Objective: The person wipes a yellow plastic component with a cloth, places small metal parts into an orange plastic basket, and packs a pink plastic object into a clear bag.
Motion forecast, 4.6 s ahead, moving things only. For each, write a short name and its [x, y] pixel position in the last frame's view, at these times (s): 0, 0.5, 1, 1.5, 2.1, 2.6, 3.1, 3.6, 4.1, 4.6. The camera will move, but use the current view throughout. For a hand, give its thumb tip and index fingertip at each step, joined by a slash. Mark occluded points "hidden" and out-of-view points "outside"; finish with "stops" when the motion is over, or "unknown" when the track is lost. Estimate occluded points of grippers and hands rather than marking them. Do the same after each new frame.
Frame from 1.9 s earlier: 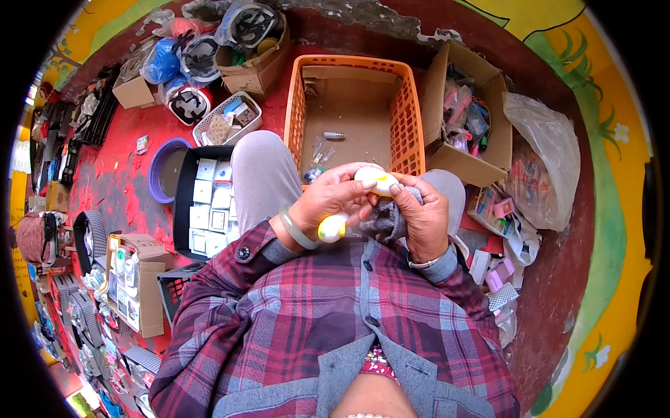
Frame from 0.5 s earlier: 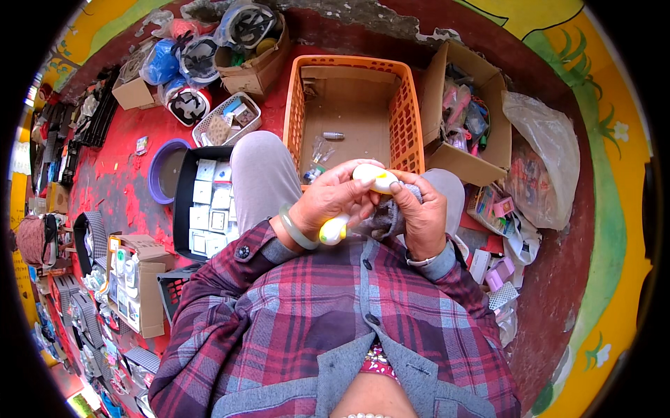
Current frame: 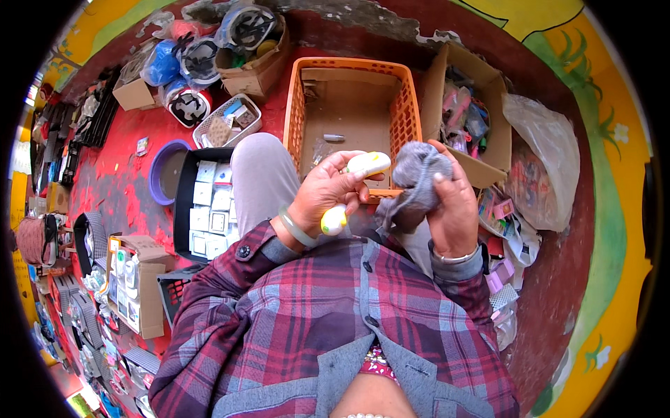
yellow and white egg-shaped plastic piece: [368, 164] [373, 170] [372, 176] [367, 163] [369, 181] [378, 173] [375, 184] [372, 193] [371, 172] [380, 191]
yellow and white egg-shaped plastic piece: [334, 219] [343, 228] [347, 233] [325, 218] [342, 237] [336, 235] [341, 241] [343, 240] [336, 228] [346, 242]
grey cloth: [415, 180] [390, 180] [389, 178] [414, 181] [393, 181] [410, 185] [376, 185] [377, 178] [403, 188] [397, 183]
left hand: [360, 167]/[369, 155] [367, 171]/[372, 167] [371, 181]/[374, 170] [345, 155]/[369, 161] [373, 187]/[382, 175] [373, 189]/[381, 156] [374, 199]/[374, 181] [376, 205]/[377, 182] [366, 186]/[366, 164] [378, 207]/[382, 183]
right hand: [436, 170]/[432, 143] [399, 190]/[396, 160] [394, 189]/[394, 161] [443, 162]/[438, 148] [387, 190]/[387, 166] [447, 161]/[424, 151] [374, 192]/[375, 164] [379, 178]/[377, 167] [434, 158]/[411, 154] [401, 170]/[387, 173]

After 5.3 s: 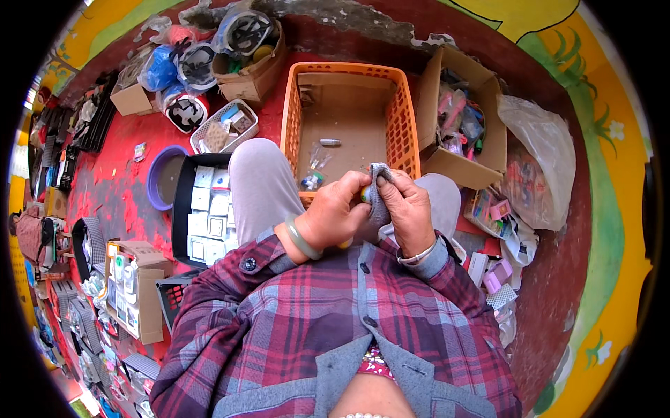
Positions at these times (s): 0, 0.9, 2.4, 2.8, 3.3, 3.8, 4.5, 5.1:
yellow and white egg-shaped plastic piece: [365, 193] [417, 194] [447, 277] hidden hidden hidden hidden hidden
yellow and white egg-shaped plastic piece: [344, 243] hidden [367, 191] [357, 174] [363, 205] hidden hidden [383, 199]
grey cloth: [378, 195] [417, 223] [505, 261] [446, 180] [377, 177] [383, 185] [383, 180] [392, 182]
left hand: [363, 202]/[369, 182] [398, 205]/[418, 185] [360, 171]/[382, 184] [343, 149]/[373, 165] [379, 183]/[385, 172] [380, 187]/[384, 183] [373, 178]/[384, 174] [377, 178]/[391, 168]
right hand: [380, 182]/[374, 170] [435, 186]/[418, 183] [533, 254]/[521, 237] [492, 177]/[481, 146] [370, 174]/[382, 152] [395, 161]/[374, 162] [393, 162]/[382, 148] [405, 160]/[382, 151]

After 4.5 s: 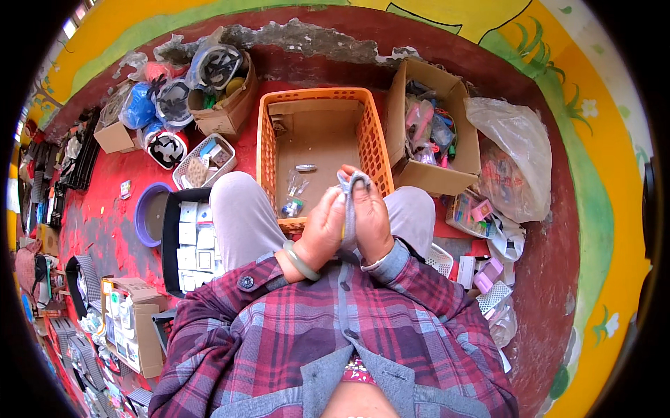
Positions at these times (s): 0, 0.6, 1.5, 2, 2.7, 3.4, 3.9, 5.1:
yellow and white egg-shaped plastic piece: hidden [352, 218] [321, 197] [334, 202] [354, 208] [331, 187] [347, 217] [338, 194]
grey cloth: [351, 201] [360, 202] [380, 194] [334, 203] [348, 180] [378, 177] [335, 193] [372, 203]
left hand: [340, 200]/[351, 195] [343, 200]/[356, 188] [304, 178]/[326, 184] [327, 191]/[349, 188] [345, 206]/[349, 191] [325, 195]/[327, 174] [349, 224]/[351, 207] [325, 200]/[330, 184]
right hand: [357, 182]/[347, 170] [370, 178]/[348, 173] [422, 156]/[400, 150] [339, 208]/[339, 186] [362, 181]/[352, 178] [406, 165]/[388, 154] [357, 181]/[339, 186] [394, 172]/[377, 166]

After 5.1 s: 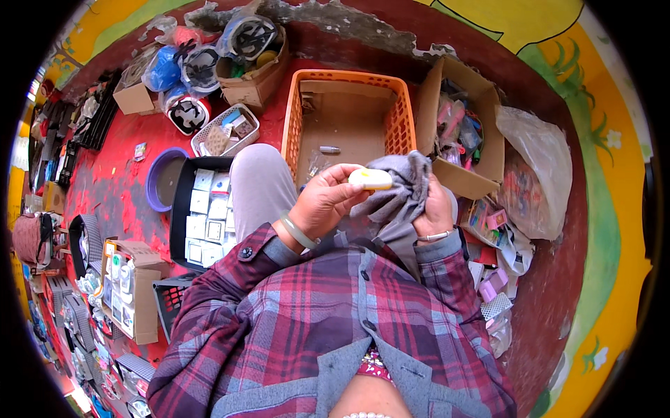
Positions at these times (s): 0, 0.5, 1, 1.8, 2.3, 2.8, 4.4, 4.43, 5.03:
yellow and white egg-shaped plastic piece: [371, 180] [370, 190] [375, 185] [371, 185] [379, 203] [380, 213] [375, 195] [368, 198] [379, 182]
grey cloth: [401, 193] [385, 178] [390, 195] [408, 175] [396, 189] [383, 182] [397, 191] [390, 186] [396, 210]
left hand: [357, 184]/[363, 168] [371, 199]/[368, 180] [367, 190]/[375, 164] [369, 192]/[377, 173] [378, 206]/[391, 206] [386, 225]/[394, 213] [373, 208]/[371, 191] [373, 208]/[371, 191] [376, 200]/[379, 182]
right hand: [427, 166]/[410, 157] [395, 175]/[384, 169] [398, 177]/[386, 169] [411, 178]/[411, 157] [397, 196]/[393, 183] [388, 188]/[390, 179] [406, 181]/[393, 173] [403, 181]/[390, 173] [396, 182]/[383, 185]

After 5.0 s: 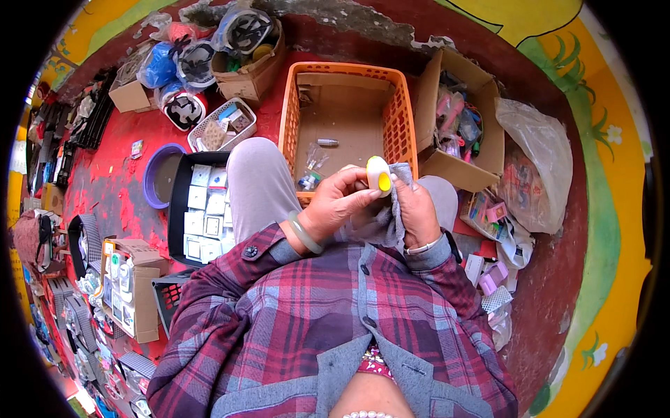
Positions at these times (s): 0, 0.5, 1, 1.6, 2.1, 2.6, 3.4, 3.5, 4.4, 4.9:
yellow and white egg-shaped plastic piece: [379, 176] [378, 180] [386, 201] [379, 187] [391, 196] [386, 196] [379, 195] [381, 194] [369, 190] [377, 194]
grey cloth: [396, 204] [418, 178] [399, 174] [401, 178] [404, 179] [388, 186] [398, 195] [398, 195] [384, 191] [393, 194]
left hand: [375, 193]/[379, 175] [360, 182]/[373, 175] [375, 197]/[390, 191] [367, 190]/[379, 180] [380, 206]/[388, 191] [371, 202]/[380, 182] [380, 208]/[386, 181] [380, 208]/[386, 184] [373, 201]/[375, 181] [375, 202]/[377, 184]
right hand: [396, 175]/[382, 178] [442, 163]/[419, 151] [402, 178]/[402, 165] [410, 182]/[396, 166] [417, 170]/[405, 164] [382, 185]/[385, 166] [393, 177]/[386, 172] [399, 174]/[387, 173] [396, 177]/[373, 175] [396, 174]/[378, 178]

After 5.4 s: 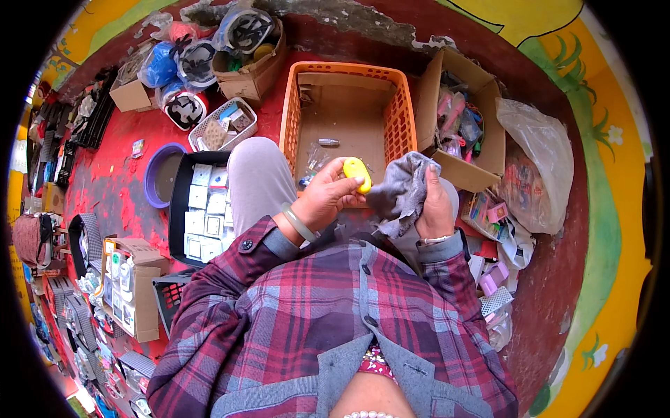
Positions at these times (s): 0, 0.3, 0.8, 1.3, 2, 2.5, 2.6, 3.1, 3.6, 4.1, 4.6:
yellow and white egg-shaped plastic piece: [357, 175] [370, 189] [386, 212] hidden hidden [486, 261] [468, 273] hidden hidden hidden hidden
grey cloth: [404, 192] [395, 179] [390, 180] [372, 187] [394, 187] [474, 268] [461, 279] [444, 298] [485, 271] [414, 169] [421, 162]
left hand: [362, 181]/[362, 166] [374, 210]/[381, 179] [385, 234]/[398, 203] [382, 229]/[390, 198] [380, 205]/[388, 171] [362, 200]/[364, 186] [362, 199]/[364, 187] [329, 172]/[330, 161] [272, 128]/[275, 119] [329, 131]/[328, 126] [316, 182]/[313, 176]
right hand: [432, 165]/[408, 160] [398, 193]/[387, 173] [396, 174]/[387, 167] [379, 189]/[373, 173] [393, 183]/[393, 168] [500, 256]/[489, 255] [481, 267]/[473, 270] [451, 288]/[447, 295] [512, 257]/[503, 256] [429, 137]/[421, 138] [431, 143]/[424, 143]

